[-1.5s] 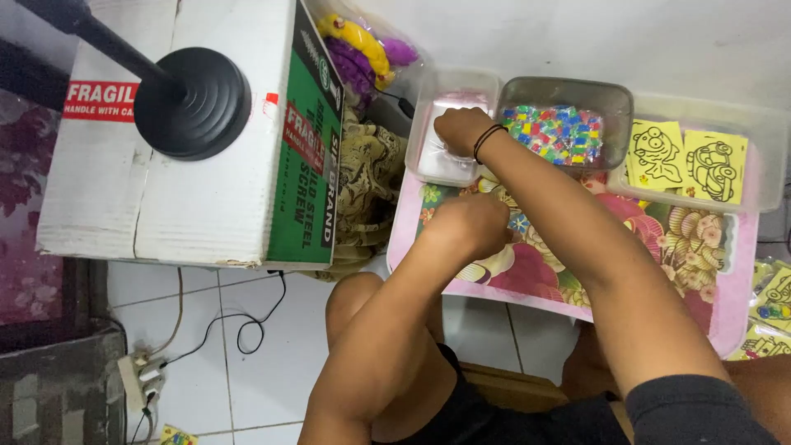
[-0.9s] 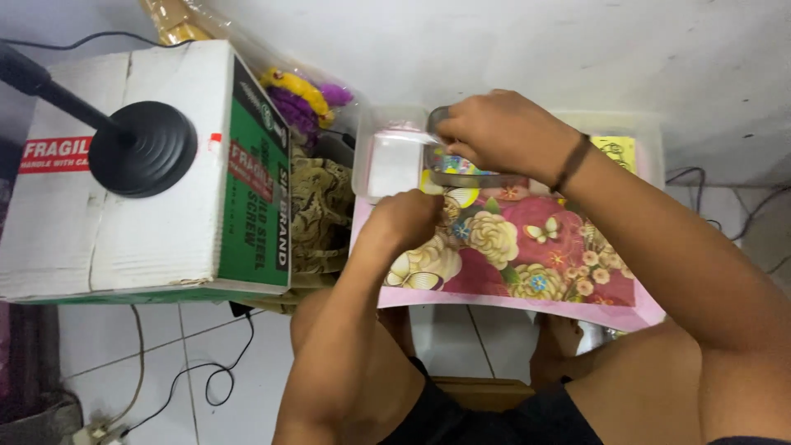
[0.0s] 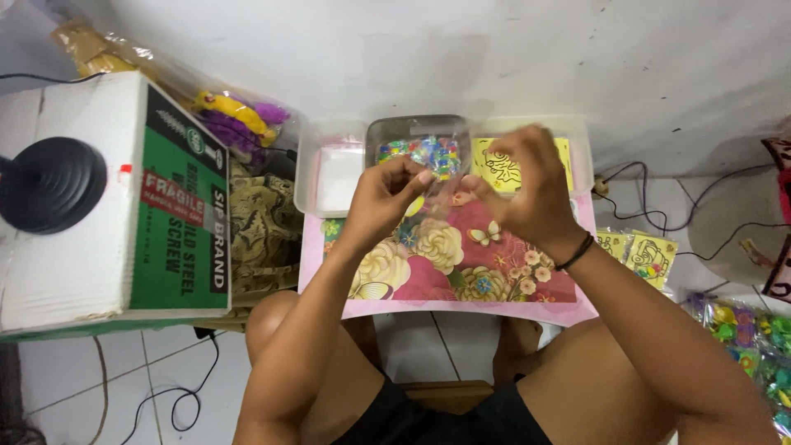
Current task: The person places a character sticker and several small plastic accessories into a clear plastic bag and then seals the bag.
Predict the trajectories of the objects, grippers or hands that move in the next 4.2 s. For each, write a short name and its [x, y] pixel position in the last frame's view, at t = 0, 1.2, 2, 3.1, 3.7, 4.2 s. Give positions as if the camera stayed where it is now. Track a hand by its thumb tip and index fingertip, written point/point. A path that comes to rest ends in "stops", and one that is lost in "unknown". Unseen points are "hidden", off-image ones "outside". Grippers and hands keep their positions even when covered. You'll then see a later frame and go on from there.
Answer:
clear plastic bag: [445, 193] [463, 196] [467, 205] [449, 186] [449, 191] [446, 199]
left hand: [432, 177]/[433, 181] [448, 205]/[443, 198] [437, 206]/[432, 202] [432, 195]/[426, 181] [435, 197]/[432, 185] [448, 211]/[445, 179]
right hand: [464, 177]/[490, 150] [486, 182]/[489, 174] [477, 189]/[493, 140] [472, 193]/[463, 171] [472, 207]/[453, 177] [470, 225]/[456, 205]

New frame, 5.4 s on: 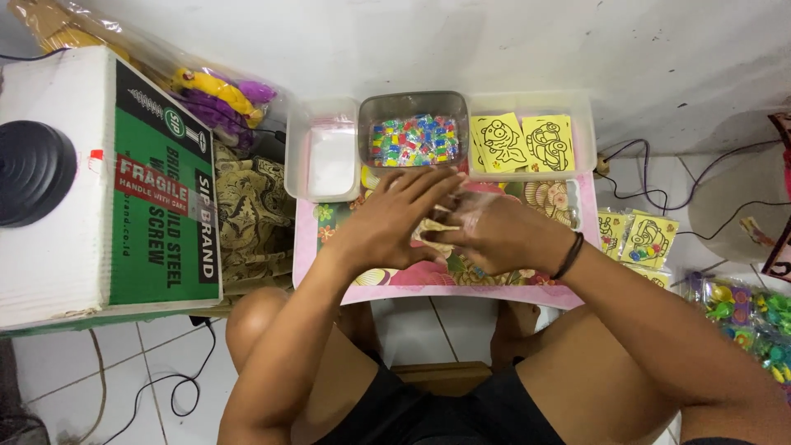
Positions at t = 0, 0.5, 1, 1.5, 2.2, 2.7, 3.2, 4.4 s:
clear plastic bag: [447, 213] [441, 198] [431, 189] [424, 190] [420, 184] [426, 177] [434, 195] [436, 193]
yellow fish sticker card: [498, 143] [498, 143] [498, 143] [502, 140] [507, 148] [544, 177] [526, 194] [528, 184]
left hand: [443, 266]/[462, 177] [442, 234]/[450, 170] [430, 224]/[435, 156] [420, 220]/[426, 153] [424, 219]/[423, 156] [423, 218]/[420, 146] [430, 225]/[434, 153] [442, 242]/[449, 148]
right hand: [454, 243]/[425, 238] [490, 216]/[455, 216] [515, 155]/[525, 143] [498, 164]/[525, 146] [523, 141]/[524, 133] [538, 133]/[547, 104] [511, 156]/[513, 123] [504, 150]/[511, 126]

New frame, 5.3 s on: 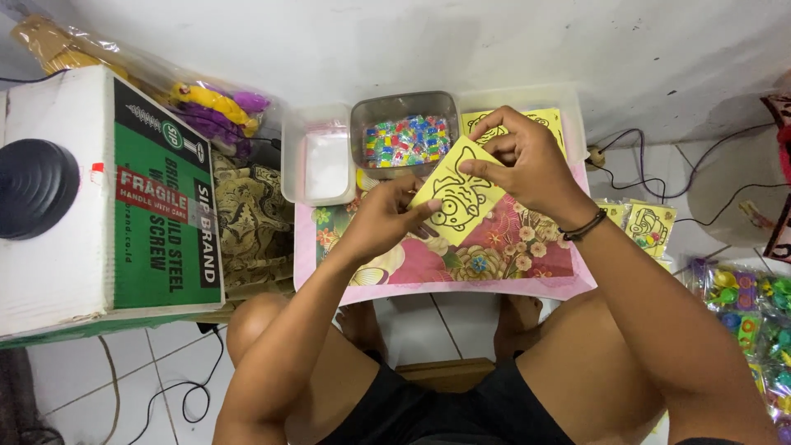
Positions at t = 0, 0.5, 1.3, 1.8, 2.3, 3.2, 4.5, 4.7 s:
clear plastic bag: [439, 208] [435, 207] [433, 208] [428, 217] [430, 167] [413, 137] [261, 108] [280, 108]
yellow fish sticker card: [459, 192] [444, 195] [434, 205] [426, 225] [427, 173] [397, 143] [257, 115] [264, 117]
left hand: [436, 205]/[432, 203] [426, 189]/[424, 187] [425, 179]/[422, 180] [426, 183]/[424, 183] [373, 143]/[386, 139] [368, 154]/[369, 127] [236, 134]/[236, 113] [240, 134]/[243, 112]
right hand: [468, 165]/[475, 135] [462, 178]/[451, 143] [460, 181]/[452, 162] [453, 204]/[450, 188] [461, 161]/[469, 142] [488, 117]/[476, 138] [394, 146]/[392, 145] [391, 145]/[387, 136]

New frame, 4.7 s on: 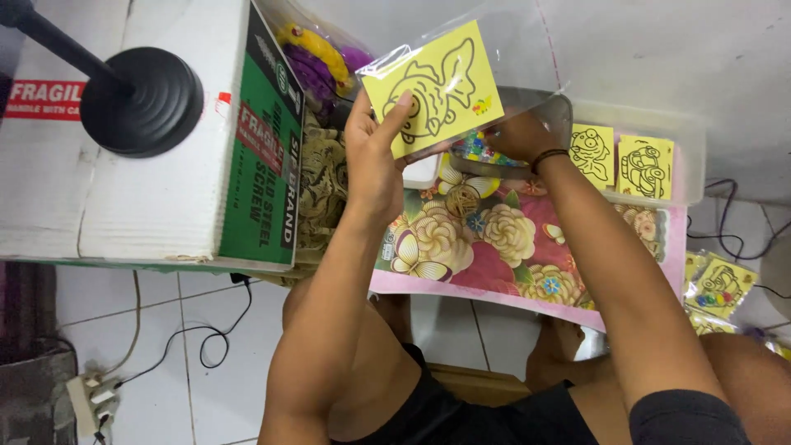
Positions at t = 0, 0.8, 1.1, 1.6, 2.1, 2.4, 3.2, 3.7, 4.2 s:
clear plastic bag: [455, 84] [472, 89] [484, 93] [533, 138] [557, 174] [569, 185] [572, 186] [569, 189] [580, 212]
yellow fish sticker card: [433, 90] [450, 93] [461, 99] [504, 139] [528, 176] [544, 185] [550, 186] [548, 190] [564, 210]
strip of small colorful packets: hidden hidden hidden [631, 129] [637, 170] [626, 171] [620, 179] [606, 187] [579, 194]
left hand: [406, 103]/[405, 78] [421, 97]/[418, 79] [433, 101]/[429, 82] [482, 138]/[481, 116] [504, 167]/[500, 140] [521, 175]/[520, 151] [525, 178]/[525, 154] [525, 178]/[524, 158] [545, 200]/[546, 174]
right hand: [491, 143]/[487, 132] [487, 132]/[486, 123] [507, 123]/[497, 107] [664, 122]/[666, 97] [664, 174]/[666, 135] [630, 183]/[643, 138] [631, 178]/[638, 144] [609, 194]/[635, 138] [589, 204]/[599, 190]

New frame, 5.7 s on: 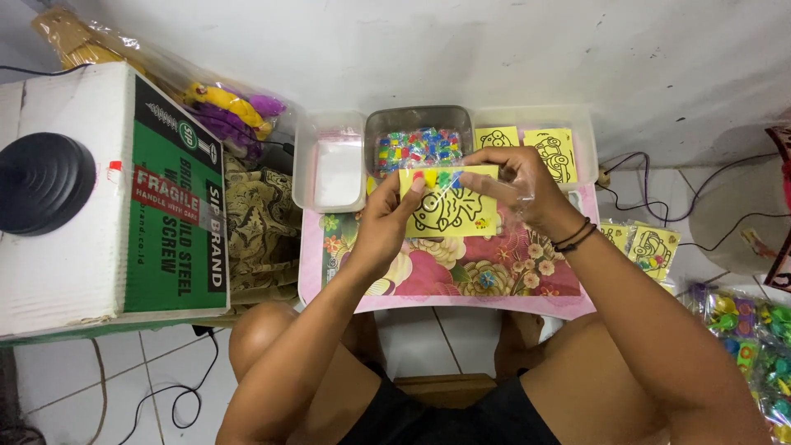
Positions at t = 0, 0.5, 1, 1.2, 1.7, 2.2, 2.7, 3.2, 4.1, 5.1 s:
clear plastic bag: [462, 200] [452, 190] [369, 137] [365, 136] [368, 139] [373, 141] [375, 142] [380, 143] [437, 174] [445, 187]
yellow fish sticker card: [449, 201] [437, 192] [353, 143] [350, 145] [351, 144] [356, 146] [358, 148] [362, 149] [419, 180] [426, 191]
strip of small colorful packets: [439, 179] [422, 171] [329, 129] [326, 129] [327, 130] [334, 132] [336, 131] [340, 132] [397, 164] [409, 173]
left hand: [414, 188]/[424, 172] [405, 179]/[417, 167] [311, 141]/[324, 133] [308, 141]/[323, 133] [308, 142]/[324, 133] [316, 142]/[329, 132] [317, 141]/[331, 132] [322, 142]/[335, 134] [407, 189]/[401, 169] [417, 201]/[406, 172]
right hand: [465, 178]/[464, 171] [465, 161]/[471, 171] [419, 210]/[411, 198] [403, 233]/[391, 214] [399, 232]/[390, 227] [399, 230]/[390, 228] [403, 214]/[398, 215] [406, 180]/[425, 167] [470, 171]/[473, 164] [463, 197]/[463, 184]

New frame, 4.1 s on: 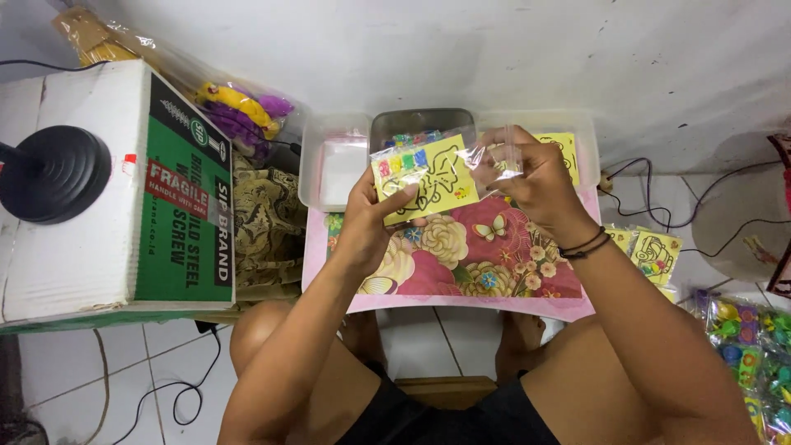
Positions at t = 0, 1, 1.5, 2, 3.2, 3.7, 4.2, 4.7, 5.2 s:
clear plastic bag: [442, 173] [450, 186] [446, 188] [442, 181] [445, 202] [443, 183] [457, 200] [467, 200] [586, 177]
yellow fish sticker card: [425, 179] [432, 190] [431, 190] [426, 183] [447, 213] [444, 195] [459, 201] [467, 202] [586, 177]
strip of small colorful packets: [403, 163] [415, 172] [414, 172] [408, 171] [436, 225] [437, 204] [450, 219] [457, 219] [568, 198]
left hand: [413, 187]/[407, 169] [422, 200]/[412, 171] [422, 200]/[410, 170] [418, 194]/[405, 171] [408, 183]/[389, 157] [417, 185]/[421, 176] [415, 187]/[416, 183] [422, 193]/[426, 193] [452, 193]/[453, 177]
right hand: [475, 171]/[478, 164] [468, 196]/[468, 183] [459, 204]/[460, 168] [479, 153]/[472, 143] [485, 183]/[497, 121] [475, 180]/[470, 156] [479, 174]/[483, 174] [487, 173]/[501, 146] [617, 173]/[624, 160]

